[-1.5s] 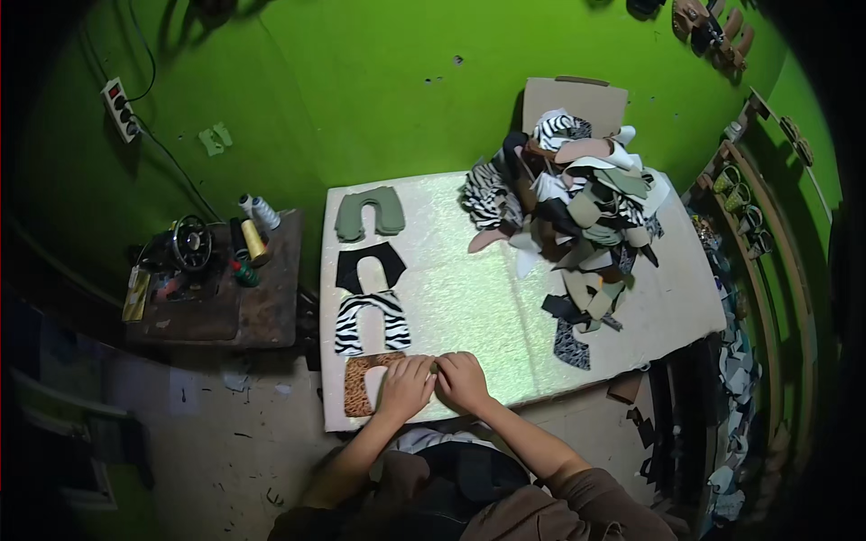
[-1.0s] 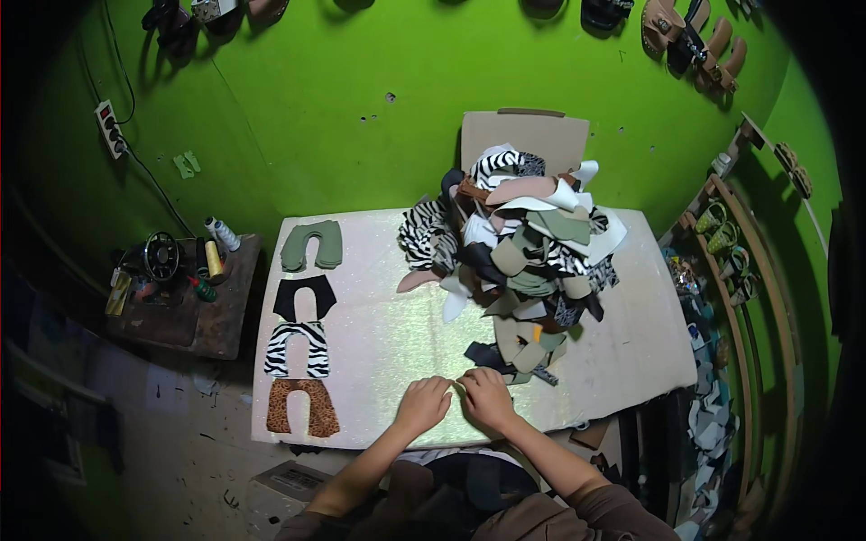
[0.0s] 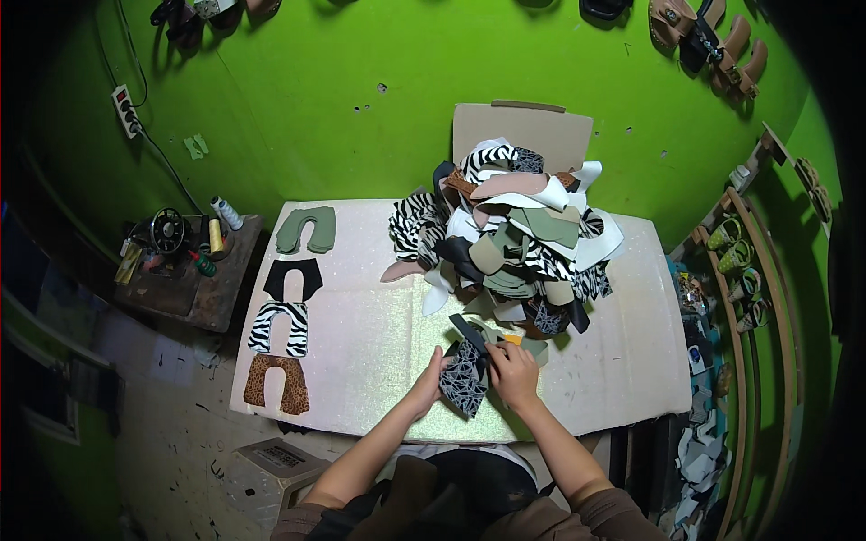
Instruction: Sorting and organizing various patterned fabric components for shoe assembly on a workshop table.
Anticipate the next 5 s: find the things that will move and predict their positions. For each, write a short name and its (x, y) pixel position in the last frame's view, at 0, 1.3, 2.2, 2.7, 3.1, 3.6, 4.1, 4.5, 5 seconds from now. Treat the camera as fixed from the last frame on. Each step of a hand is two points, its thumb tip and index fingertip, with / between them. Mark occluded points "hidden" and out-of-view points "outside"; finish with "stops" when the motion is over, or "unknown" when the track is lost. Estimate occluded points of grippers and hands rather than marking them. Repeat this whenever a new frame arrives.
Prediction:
black and grey patterned fabric piece: (463, 376) (434, 322) (354, 238) (361, 219) stops
black fabric strip: (468, 333) (474, 398) stops
left hand: (443, 351)/(465, 361) (380, 334)/(376, 327) (337, 263)/(334, 254) (342, 235)/(342, 227) (344, 234)/(346, 230) (369, 256)/(359, 239) (363, 253)/(360, 234) (336, 255)/(331, 232) (327, 253)/(325, 233)
right hand: (493, 362)/(490, 345) (464, 309)/(460, 299) (386, 256)/(391, 245) (383, 258)/(392, 237) (393, 252)/(397, 236) (381, 250)/(395, 235) (384, 247)/(393, 229) (349, 250)/(344, 230) (356, 249)/(351, 239)

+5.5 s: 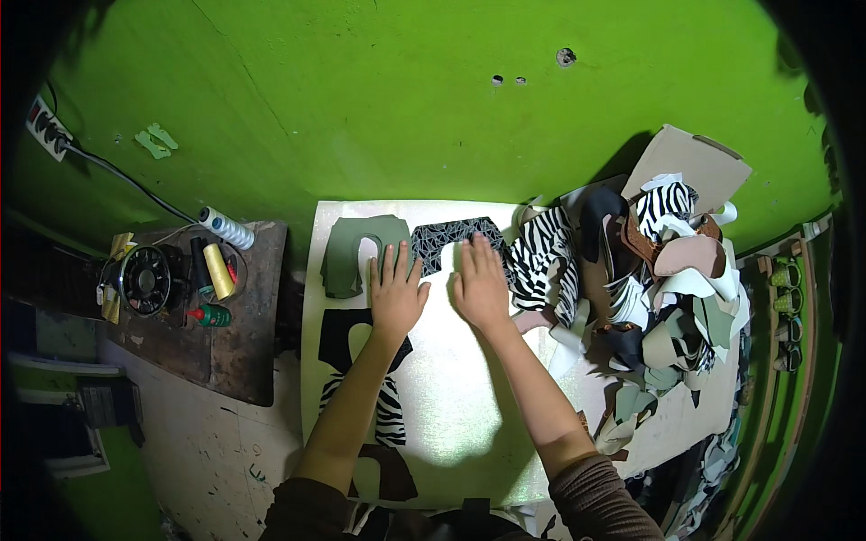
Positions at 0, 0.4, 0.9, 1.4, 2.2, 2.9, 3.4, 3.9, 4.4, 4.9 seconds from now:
zebra print fabric piece: (544, 257) (544, 257) (555, 243) (577, 317) (594, 382) (587, 377) (604, 400) (611, 445) (586, 448) (487, 441)
left hand: (425, 283)/(420, 258) (430, 281)/(423, 255) (500, 305)/(495, 273) (508, 312)/(509, 302) (557, 367)/(539, 352) (558, 397)/(548, 382) (588, 402)/(580, 388) (590, 427)/(592, 404) (568, 430)/(569, 406) (469, 423)/(468, 406)
right hand: (459, 273)/(470, 241) (470, 279)/(471, 255) (527, 268)/(521, 236) (557, 362)/(556, 353) (617, 407)/(624, 391) (573, 401)/(588, 374) (589, 416)/(597, 398) (609, 418)/(638, 392) (601, 413)/(599, 407) (500, 426)/(501, 401)

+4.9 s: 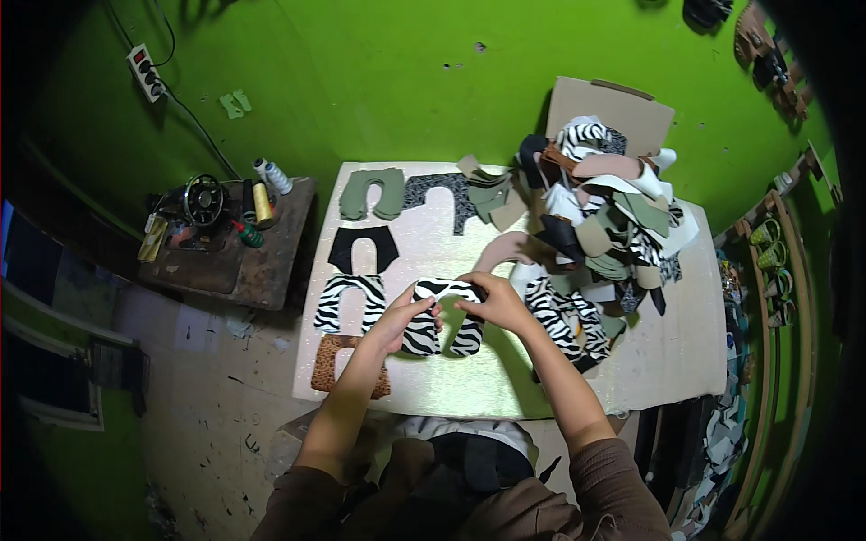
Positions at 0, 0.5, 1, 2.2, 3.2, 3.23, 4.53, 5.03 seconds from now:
zebra print fabric piece: (444, 304) (363, 302) (356, 294) stops
zebra print fabric piece: hidden hidden hidden hidden (532, 302) (532, 302) (461, 317) (468, 311)
left hand: (433, 298)/(434, 289) (340, 308)/(338, 297) (343, 298)/(327, 277) (382, 332)/(382, 308) (532, 325)/(524, 311) (530, 323)/(518, 308) (435, 304)/(438, 294) (455, 299)/(458, 286)
right hand: (458, 304)/(459, 282) (396, 314)/(392, 307) (385, 307)/(396, 288) (390, 331)/(391, 310) (542, 320)/(546, 305) (542, 321)/(547, 306) (527, 328)/(539, 307) (523, 333)/(540, 318)

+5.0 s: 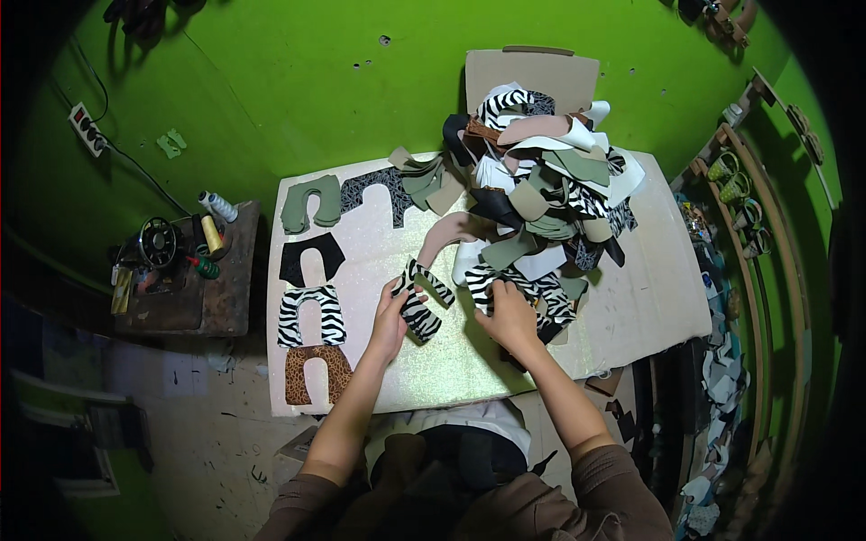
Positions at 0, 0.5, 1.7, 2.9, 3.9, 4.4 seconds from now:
zebra print fabric piece: (421, 300) (406, 306) (370, 314) (310, 308) stops
left hand: (404, 291)/(407, 277) (406, 291)/(406, 273) (355, 338)/(356, 328) (302, 318)/(287, 317) (326, 321)/(304, 290) (329, 328)/(318, 303)
right hand: (480, 311)/(495, 293) (407, 331)/(420, 312) (407, 322)/(404, 316) (351, 311)/(369, 291) (330, 320)/(338, 291) (343, 330)/(339, 308)

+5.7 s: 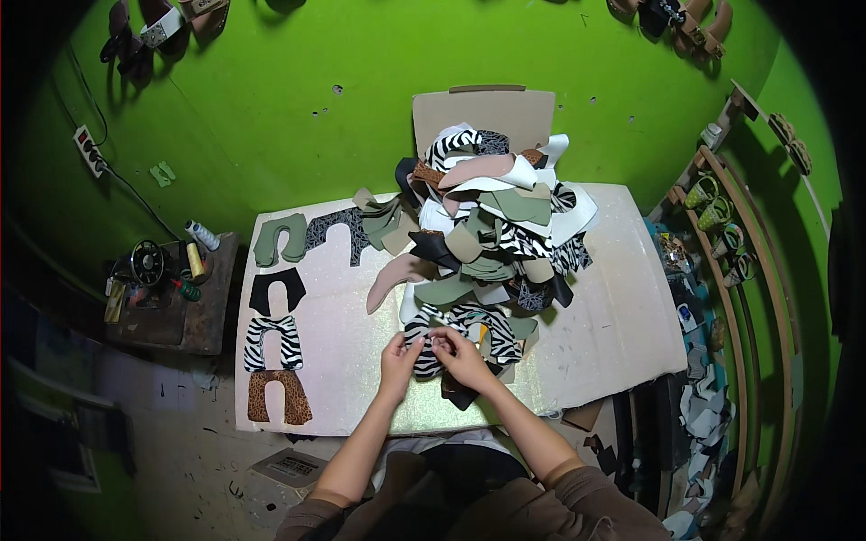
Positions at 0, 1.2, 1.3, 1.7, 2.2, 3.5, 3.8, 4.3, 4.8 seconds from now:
zebra print fabric piece: (429, 338) (402, 328) (397, 328) (391, 329) (391, 353) (281, 335) (279, 330) (280, 330) (270, 334)
left hand: (419, 338)/(419, 335) (370, 324)/(381, 319) (365, 323)/(379, 315) (394, 329)/(388, 315) (393, 355)/(392, 344) (264, 331)/(260, 324) (278, 335)/(264, 312) (282, 338)/(275, 316) (283, 349)/(271, 326)
right hand: (434, 349)/(431, 335) (439, 333)/(435, 324) (430, 340)/(426, 333) (409, 350)/(409, 341) (407, 346)/(401, 320) (307, 336)/(314, 322) (302, 334)/(309, 316) (295, 333)/(298, 320) (289, 355)/(290, 328)

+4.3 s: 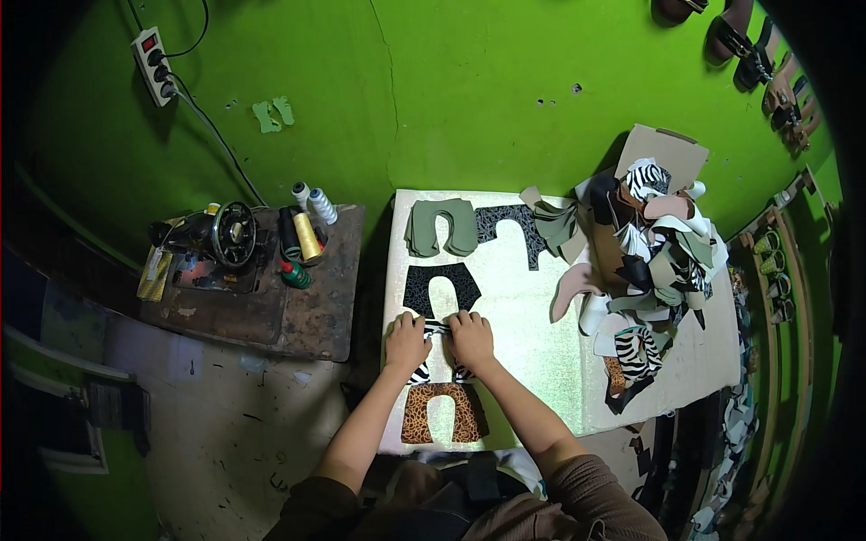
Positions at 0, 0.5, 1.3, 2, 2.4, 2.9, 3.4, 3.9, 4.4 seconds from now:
zebra print piece with green edge: (637, 349) (637, 349) (636, 344) (608, 349) (585, 352) (526, 359) (442, 347) (438, 339) (435, 327)
left hand: (428, 342)/(420, 316) (436, 356)/(421, 329) (582, 367)/(576, 364) (605, 349)/(600, 344) (588, 353)/(584, 344) (524, 368)/(512, 352) (432, 362)/(403, 335) (419, 346)/(397, 318) (433, 341)/(402, 314)
right hand: (448, 337)/(453, 322) (446, 363)/(450, 332) (605, 363)/(605, 349) (614, 371)/(613, 357) (606, 353)/(600, 335) (550, 354)/(548, 337) (470, 353)/(475, 326) (465, 341)/(468, 320) (447, 337)/(454, 307)

